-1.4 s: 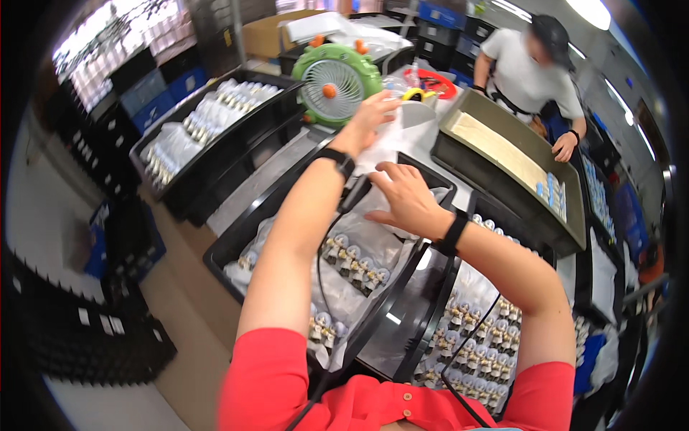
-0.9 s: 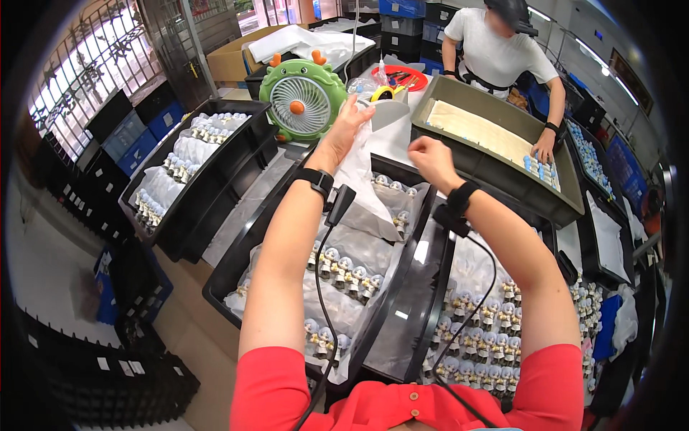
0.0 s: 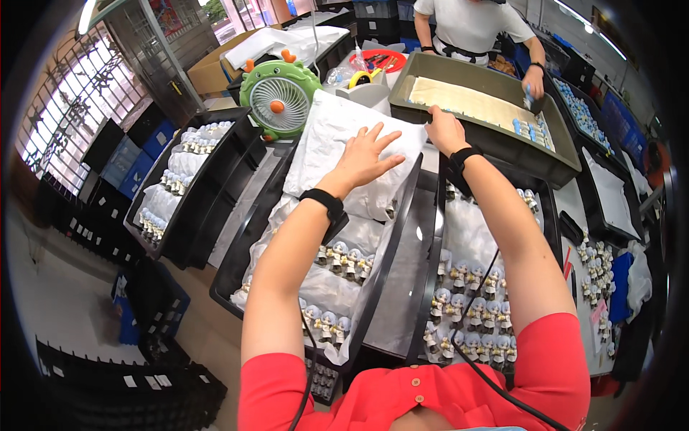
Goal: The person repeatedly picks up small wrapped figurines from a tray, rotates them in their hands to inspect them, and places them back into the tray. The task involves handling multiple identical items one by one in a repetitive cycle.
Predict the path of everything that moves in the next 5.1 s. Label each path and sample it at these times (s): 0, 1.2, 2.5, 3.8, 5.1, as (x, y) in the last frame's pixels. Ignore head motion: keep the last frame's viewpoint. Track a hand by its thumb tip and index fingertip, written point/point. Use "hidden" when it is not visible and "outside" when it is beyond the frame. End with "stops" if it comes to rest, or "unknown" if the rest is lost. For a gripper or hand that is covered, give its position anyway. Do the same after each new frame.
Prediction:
small white-haired figurine: hidden (463, 211) (461, 246) (371, 177) (368, 180)
small white-haired figurine: hidden (441, 264) (441, 264) (441, 264) (455, 236)
left hand: (400, 159)/(397, 133) (465, 230)/(451, 188) (445, 236)/(464, 230) (380, 168)/(364, 150) (452, 243)/(448, 216)
right hand: (430, 126)/(432, 119) (458, 239)/(461, 188) (449, 271)/(467, 209) (445, 267)/(443, 236) (458, 265)/(462, 210)

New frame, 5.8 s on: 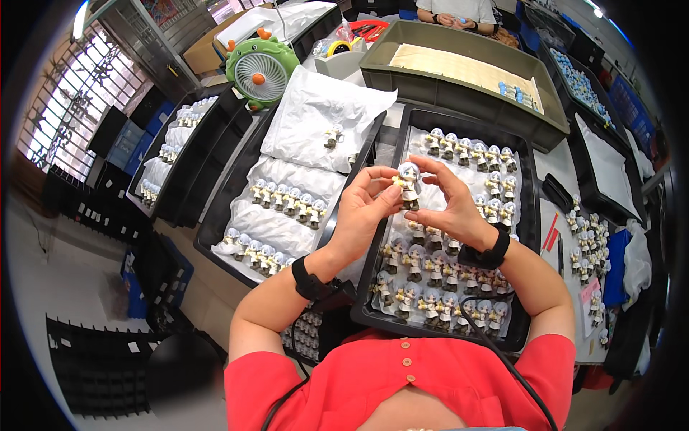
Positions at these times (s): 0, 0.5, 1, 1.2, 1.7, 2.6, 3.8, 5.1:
small white-haired figurine: (408, 185) (410, 192) (413, 189) (411, 191) (332, 178) (345, 171) (342, 179) (342, 179)
small white-haired figurine: hidden hidden hidden hidden hidden (417, 229) (405, 191) (408, 201)
left hand: (395, 186)/(397, 173) (400, 184)/(420, 176) (401, 188)/(421, 170) (400, 181)/(417, 168) (341, 185)/(332, 173) (348, 165)/(340, 150) (405, 193)/(401, 166) (398, 194)/(423, 173)
right hand: (410, 216)/(413, 157) (411, 217)/(415, 158) (411, 221)/(423, 149) (411, 223)/(419, 151) (424, 193)/(430, 140) (424, 218)/(421, 196) (409, 223)/(407, 163) (405, 240)/(411, 156)

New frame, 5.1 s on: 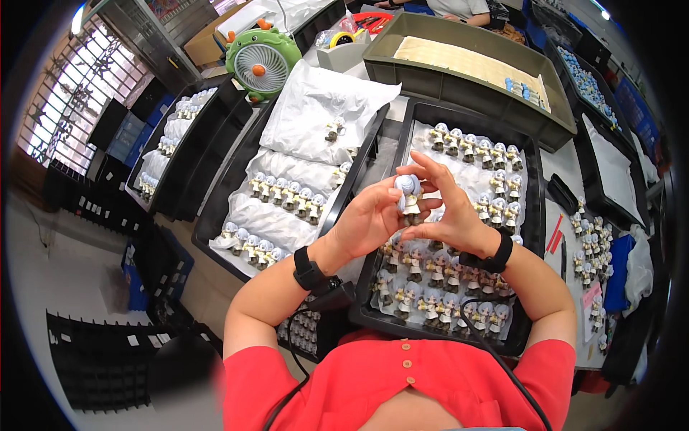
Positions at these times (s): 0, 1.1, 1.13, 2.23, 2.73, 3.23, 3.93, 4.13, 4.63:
small white-haired figurine: (409, 198) (399, 183) (396, 183) (327, 173) stops
small white-haired figurine: hidden hidden hidden (437, 223) (432, 189) (418, 186) (417, 186) (423, 186) (422, 193)
left hand: (400, 191)/(425, 170) (404, 188)/(403, 147) (399, 183)/(396, 145) (331, 159)/(326, 143) (410, 174)/(415, 155) (406, 178)/(414, 153) (404, 179)/(411, 154) (401, 178)/(411, 163) (410, 184)/(424, 171)
right hand: (405, 239)/(413, 151) (413, 209)/(412, 180) (413, 209)/(410, 179) (435, 226)/(434, 201) (428, 206)/(430, 141) (415, 218)/(425, 136) (410, 220)/(423, 138) (413, 219)/(432, 136) (410, 221)/(424, 150)

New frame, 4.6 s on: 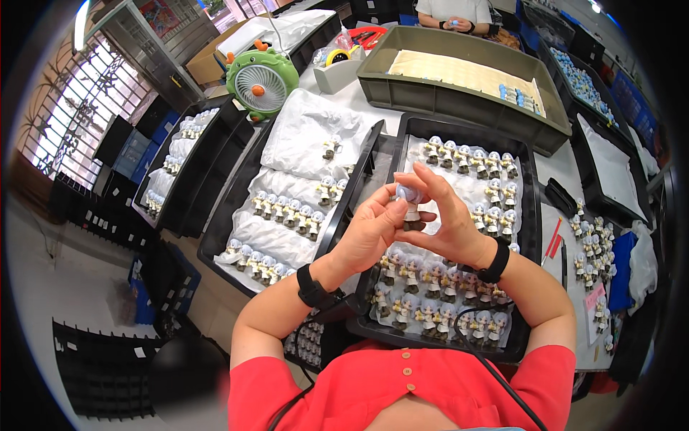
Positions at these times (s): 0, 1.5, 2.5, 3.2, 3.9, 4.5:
small white-haired figurine: (410, 207) (373, 172) (311, 184) stops
small white-haired figurine: (450, 256) (450, 256) (450, 256) (448, 240) (408, 196) (409, 196)
left hand: (402, 198)/(416, 185) (373, 174)/(372, 152) (317, 184)/(310, 172) (408, 214)/(412, 188) (412, 201)/(406, 168) (395, 197)/(395, 169)
right hand: (404, 234)/(412, 166) (410, 210)/(416, 189) (434, 186)/(433, 174) (453, 248)/(450, 227) (414, 207)/(412, 172) (408, 232)/(405, 169)

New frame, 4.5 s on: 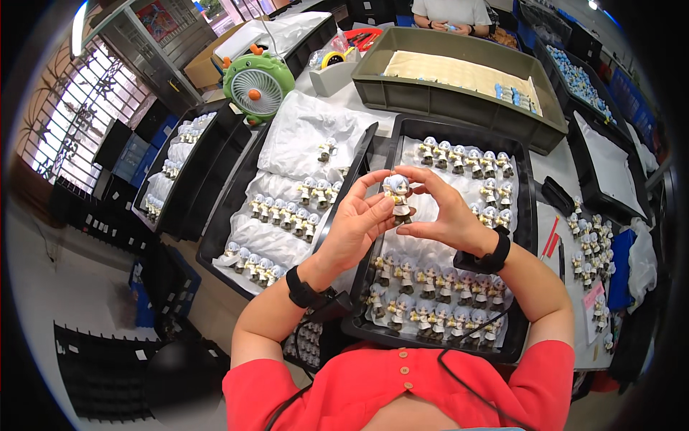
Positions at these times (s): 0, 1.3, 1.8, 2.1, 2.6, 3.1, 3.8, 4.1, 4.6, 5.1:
small white-haired figurine: (398, 198) (398, 206) (388, 198) (391, 194) (290, 168) (294, 185) stops
small white-haired figurine: hidden hidden hidden hidden hidden hidden (470, 252) (445, 220) (402, 196) (396, 202)
left hand: (387, 199)/(387, 171) (390, 201)/(409, 185) (374, 187)/(391, 178) (371, 187)/(388, 169) (308, 157)/(306, 149) (303, 176)/(298, 172) (344, 162)/(348, 149) (401, 210)/(406, 184) (406, 212)/(399, 173) (388, 206)/(394, 177)
right hand: (401, 234)/(397, 171) (395, 244)/(398, 176) (398, 229)/(411, 199) (399, 224)/(412, 205) (411, 205)/(412, 188) (425, 184)/(425, 174) (474, 250)/(472, 239) (447, 223)/(441, 206) (406, 215)/(405, 175) (403, 231)/(399, 174)

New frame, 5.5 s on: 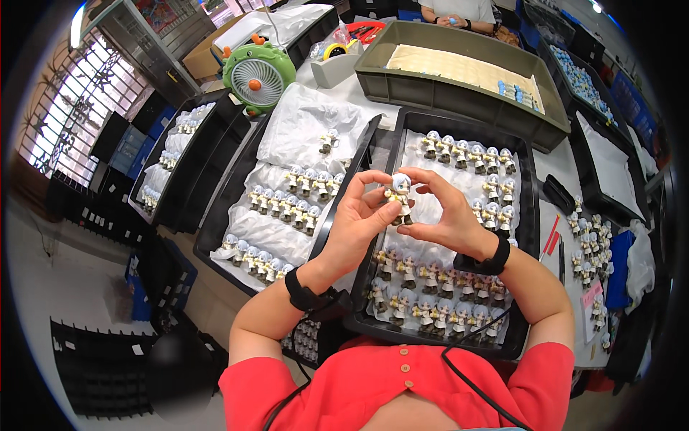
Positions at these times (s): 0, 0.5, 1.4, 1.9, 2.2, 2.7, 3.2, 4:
small white-haired figurine: (401, 198) (405, 193) (401, 194) (397, 194) (398, 193) (359, 181) (278, 172) hidden
left hand: (396, 204)/(390, 178) (388, 195)/(390, 180) (403, 209)/(403, 175) (383, 185)/(405, 178) (375, 179)/(403, 176) (366, 169)/(372, 158) (285, 171)/(277, 159) (395, 180)/(399, 160)
right hand: (404, 230)/(403, 170) (407, 223)/(415, 164) (405, 220)/(414, 167) (405, 224)/(412, 158) (407, 221)/(412, 168) (416, 203)/(414, 189) (423, 186)/(422, 179) (465, 126)/(458, 124)

